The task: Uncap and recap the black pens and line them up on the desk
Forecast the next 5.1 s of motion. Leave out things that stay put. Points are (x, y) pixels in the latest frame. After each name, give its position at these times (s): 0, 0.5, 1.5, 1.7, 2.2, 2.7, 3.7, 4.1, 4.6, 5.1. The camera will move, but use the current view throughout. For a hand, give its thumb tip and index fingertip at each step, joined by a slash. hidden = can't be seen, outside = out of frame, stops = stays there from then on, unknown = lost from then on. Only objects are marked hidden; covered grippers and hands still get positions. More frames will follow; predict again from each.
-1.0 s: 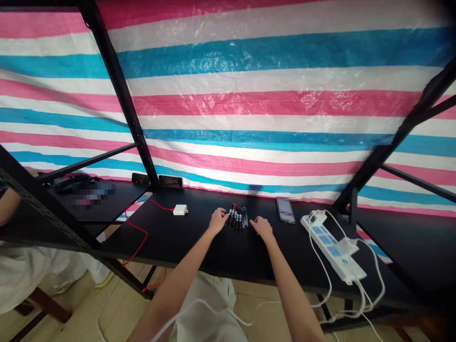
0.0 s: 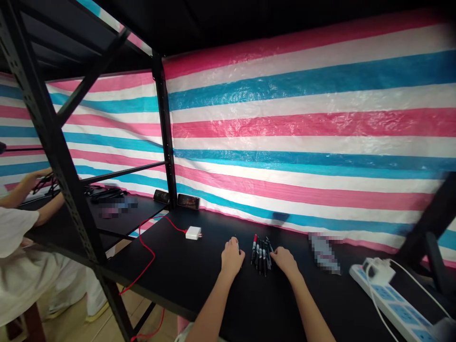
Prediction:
black pen: (237, 245) (240, 239) (257, 252) (257, 252) (254, 244) (241, 236) (238, 242) stops
thin pen refill: (271, 247) (272, 236) (277, 239) (274, 239) hidden hidden hidden hidden hidden hidden
thin pen refill: hidden hidden hidden hidden hidden (273, 247) (278, 235) (280, 241) (283, 239) (283, 237)
left hand: (240, 251)/(239, 245) (238, 247)/(238, 239) (253, 253)/(255, 250) (254, 253)/(256, 251) (248, 245)/(248, 244) (232, 234)/(227, 228) (250, 242)/(248, 243) (254, 245)/(253, 245) stops
right hand: (274, 253)/(276, 257) (270, 242)/(267, 250) (271, 237)/(266, 241) (267, 239)/(262, 243) (273, 251)/(274, 253) (278, 254)/(279, 252) (277, 238)/(273, 239) stops

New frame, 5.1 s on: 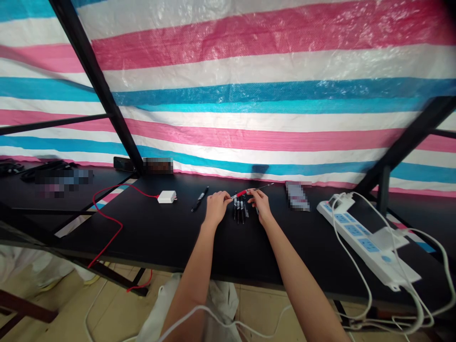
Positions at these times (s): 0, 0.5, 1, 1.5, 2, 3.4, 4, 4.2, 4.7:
red-grip pen: (236, 197) (237, 197) (222, 182) (210, 197) (207, 199) stops
black pen: (235, 209) (235, 209) (235, 209) (235, 209) (237, 205) (237, 199) stops
thin pen refill: hidden hidden (256, 203) (255, 199) (252, 199) (258, 192) stops
left hand: (231, 200)/(231, 200) (232, 200)/(232, 201) (221, 188)/(222, 189) (207, 200)/(204, 200) (238, 205)/(237, 200) stops
right hand: (252, 190)/(248, 191) (250, 190)/(246, 191) (258, 197)/(260, 200) (258, 203)/(261, 203) (253, 203)/(255, 205) (255, 193)/(251, 193) (259, 193)/(255, 192) stops

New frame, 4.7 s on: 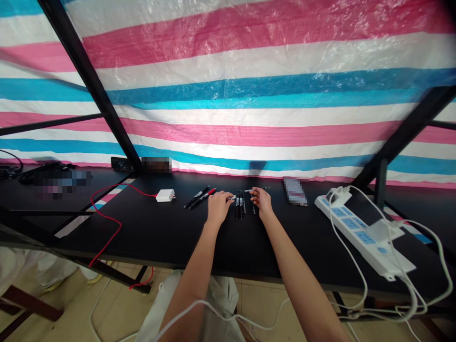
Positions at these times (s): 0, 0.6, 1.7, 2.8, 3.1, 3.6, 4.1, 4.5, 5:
black pen: (235, 196) (236, 195) (212, 193) (203, 199) stops
black pen: (237, 205) (237, 205) (237, 205) (238, 205) (230, 200) (226, 194) (232, 195) (236, 196) (236, 197)
thin pen refill: hidden hidden hidden (259, 196) (257, 196) (247, 198) (254, 192) (258, 191) (258, 191)
left hand: (233, 200)/(234, 198) (234, 199)/(234, 197) (213, 199)/(212, 193) (238, 205)/(239, 200) (233, 203)/(231, 202) (227, 196)/(226, 193) (231, 197)/(231, 195) (234, 200)/(234, 197) (234, 201)/(235, 198)
right hand: (257, 189)/(254, 189) (250, 185)/(244, 188) (252, 197)/(249, 194) (262, 200)/(263, 196) (260, 200)/(263, 200) (248, 199)/(250, 202) (248, 189)/(247, 191) (253, 188)/(246, 189) (254, 188)/(248, 191)

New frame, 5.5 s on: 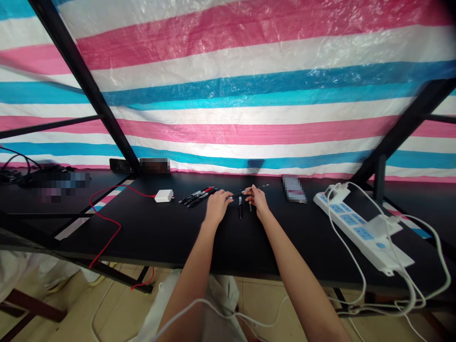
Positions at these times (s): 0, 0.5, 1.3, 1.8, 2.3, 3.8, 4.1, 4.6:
black pen: (234, 196) (235, 196) (235, 194) (236, 194) (228, 189) (209, 194) (200, 200) (197, 202)
thin pen refill: (251, 205) (251, 205) (251, 205) (251, 205) (251, 205) (252, 196) stops
left hand: (233, 199)/(233, 196) (234, 199)/(236, 196) (233, 197)/(235, 195) (233, 197)/(236, 195) (228, 192)/(228, 186) (204, 195)/(206, 194) (217, 197)/(217, 195) (218, 196)/(217, 195)

